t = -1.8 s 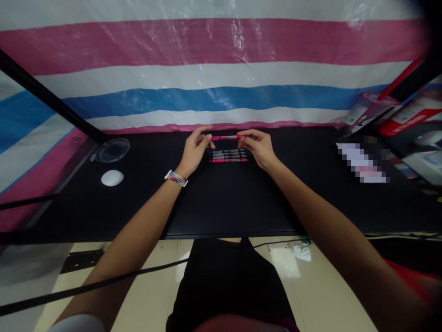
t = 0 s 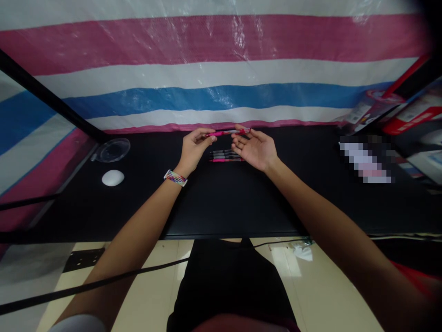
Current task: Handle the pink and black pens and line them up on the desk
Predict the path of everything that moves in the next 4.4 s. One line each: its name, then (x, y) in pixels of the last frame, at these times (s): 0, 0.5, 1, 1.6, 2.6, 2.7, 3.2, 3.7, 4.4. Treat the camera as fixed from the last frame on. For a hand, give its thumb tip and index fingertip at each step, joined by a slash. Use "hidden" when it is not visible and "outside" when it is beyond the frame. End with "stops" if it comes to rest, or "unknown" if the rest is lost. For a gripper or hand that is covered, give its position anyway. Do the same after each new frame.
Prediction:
pink pen: (227, 132) (228, 132) (228, 132) (228, 132) (227, 149) stops
left hand: (217, 138)/(214, 133) (216, 137)/(214, 133) (216, 137)/(214, 133) (216, 137)/(215, 133) (213, 149)/(220, 148) (213, 149)/(219, 147) (216, 138)/(222, 138) (209, 135)/(215, 138) (221, 141)/(221, 151)
right hand: (249, 129)/(239, 128) (249, 129)/(237, 128) (250, 129)/(239, 126) (250, 125)/(236, 127) (242, 147)/(235, 148) (243, 146)/(235, 148) (243, 139)/(236, 136) (226, 156)/(226, 161) (227, 158)/(221, 158)

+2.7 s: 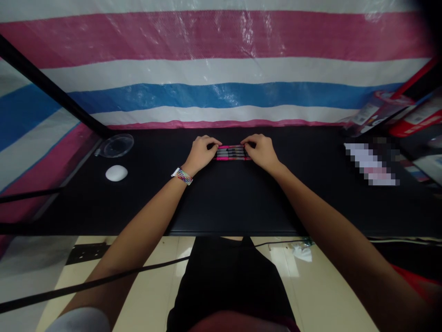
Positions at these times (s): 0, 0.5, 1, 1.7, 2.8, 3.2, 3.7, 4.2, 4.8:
pink pen: (231, 159) (231, 159) (231, 159) (230, 154) (231, 136) (232, 134) (230, 135) (230, 133) (233, 130)
left hand: (217, 146)/(223, 145) (220, 136)/(225, 136) (213, 133)/(219, 136) (225, 138)/(225, 149) (219, 131)/(219, 139) (220, 132)/(216, 134) (214, 126)/(210, 145) (212, 128)/(211, 138) (213, 133)/(212, 130)
right hand: (247, 145)/(239, 146) (247, 138)/(240, 134) (230, 154)/(230, 159) (230, 156)/(224, 156) (243, 136)/(243, 134) (246, 135)/(245, 133) (247, 136)/(247, 132) (248, 134)/(249, 131) (255, 132)/(255, 129)

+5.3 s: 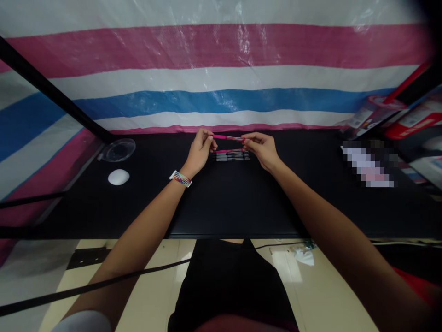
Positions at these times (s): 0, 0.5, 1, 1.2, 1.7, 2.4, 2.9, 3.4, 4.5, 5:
left hand: (214, 135)/(212, 137) (217, 137)/(216, 134) (221, 140)/(214, 124) (218, 137)/(217, 130) (219, 138)/(219, 145) (218, 135)/(217, 138) stops
right hand: (242, 141)/(242, 138) (244, 140)/(244, 137) (243, 141)/(243, 137) (243, 141)/(242, 138) (243, 141)/(243, 138) (251, 132)/(238, 133) (251, 132)/(240, 131) stops

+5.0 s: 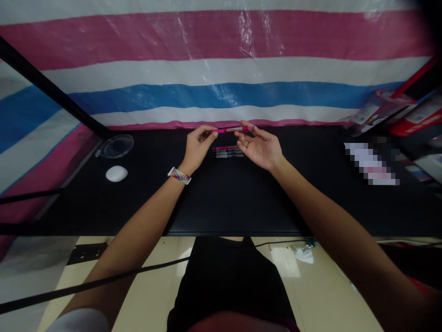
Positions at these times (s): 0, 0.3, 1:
pink pen: (231, 130) (230, 132) (231, 145)
left hand: (219, 132)/(218, 132) (218, 135)/(218, 131) (217, 145)/(222, 143)
right hand: (253, 125)/(241, 124) (248, 127)/(243, 129) (246, 144)/(238, 145)

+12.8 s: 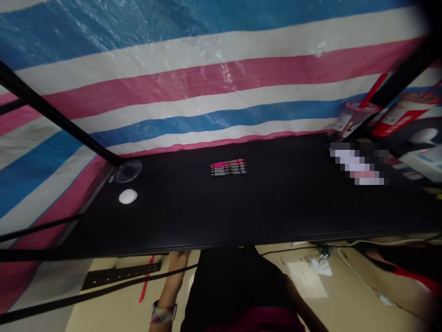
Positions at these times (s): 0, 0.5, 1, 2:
left hand: (195, 239)/(197, 239) (171, 212)/(174, 208) (210, 153)/(210, 152) (214, 155)/(216, 153)

